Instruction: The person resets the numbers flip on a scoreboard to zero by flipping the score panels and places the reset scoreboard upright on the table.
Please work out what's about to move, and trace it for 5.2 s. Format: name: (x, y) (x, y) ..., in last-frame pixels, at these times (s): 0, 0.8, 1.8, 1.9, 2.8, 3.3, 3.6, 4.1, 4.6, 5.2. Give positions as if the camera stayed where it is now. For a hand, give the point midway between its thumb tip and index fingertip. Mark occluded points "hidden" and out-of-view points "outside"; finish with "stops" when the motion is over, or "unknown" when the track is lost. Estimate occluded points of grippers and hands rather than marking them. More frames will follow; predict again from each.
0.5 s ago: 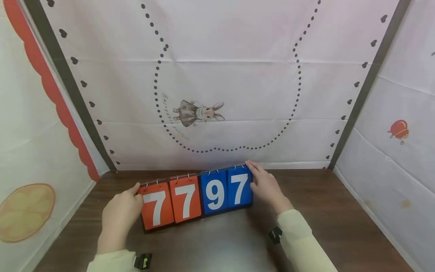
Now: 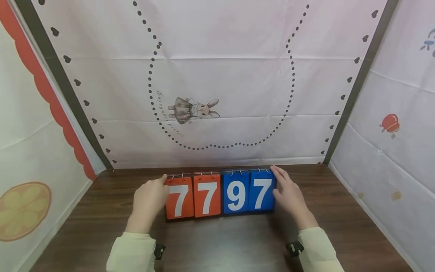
red and blue flip scoreboard: (221, 194) (230, 200) (219, 211) stops
left hand: (159, 179) (167, 171) (189, 156) (191, 155) (193, 159) (198, 214) (222, 228) stops
right hand: (263, 176) (276, 192) (245, 246) (241, 248) (228, 251) (231, 251) (233, 251) (238, 253) (254, 240) (273, 202)

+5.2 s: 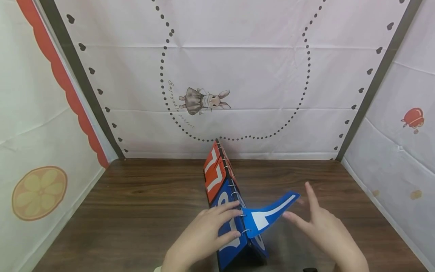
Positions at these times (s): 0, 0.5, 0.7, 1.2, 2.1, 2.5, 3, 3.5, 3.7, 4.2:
red and blue flip scoreboard: (228, 203) (228, 202) (228, 202) (228, 201) (229, 202) (227, 202) (226, 202) (222, 193) stops
right hand: (284, 195) (258, 216) (254, 222) (247, 218) (229, 229) (236, 225) (242, 244) (234, 234) (239, 233) (257, 218)

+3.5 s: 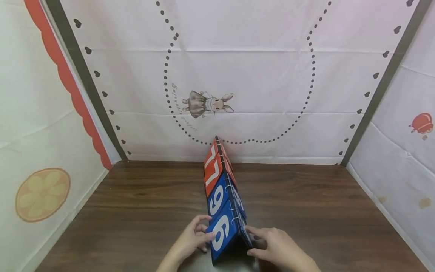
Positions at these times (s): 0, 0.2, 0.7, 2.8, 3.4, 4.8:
left hand: (205, 223) (205, 223) (205, 223) (180, 201) (189, 217) (204, 225)
right hand: (236, 239) (241, 238) (259, 223) (220, 223) (235, 218) (243, 235)

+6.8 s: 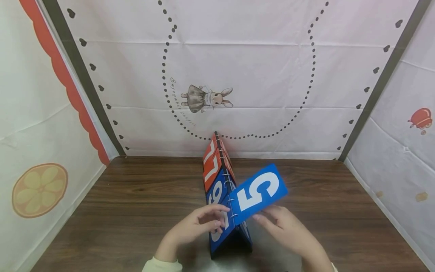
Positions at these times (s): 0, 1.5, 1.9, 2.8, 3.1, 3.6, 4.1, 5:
left hand: (215, 214) (190, 212) (199, 216) (204, 218) (203, 218) (200, 214) (204, 207) (192, 195)
right hand: (242, 208) (232, 217) (233, 225) (234, 230) (238, 229) (256, 205) (263, 195) (226, 214)

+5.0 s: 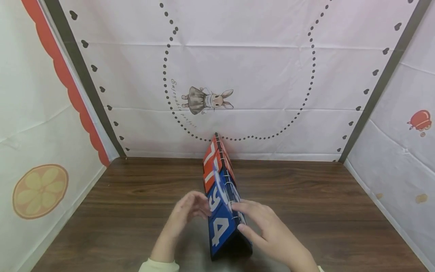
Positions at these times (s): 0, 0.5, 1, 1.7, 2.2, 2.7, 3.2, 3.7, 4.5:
left hand: (193, 196) (171, 188) (189, 208) (200, 218) (203, 217) (204, 218) (202, 215) (199, 208) (211, 216)
right hand: (227, 215) (222, 220) (233, 217) (235, 225) (232, 225) (236, 227) (257, 205) (273, 191) (260, 199)

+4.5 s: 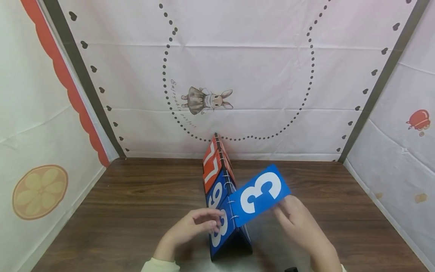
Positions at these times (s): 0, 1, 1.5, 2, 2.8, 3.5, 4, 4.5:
right hand: (260, 199) (229, 210) (223, 215) (221, 222) (233, 228) (271, 196) (248, 208) (231, 214)

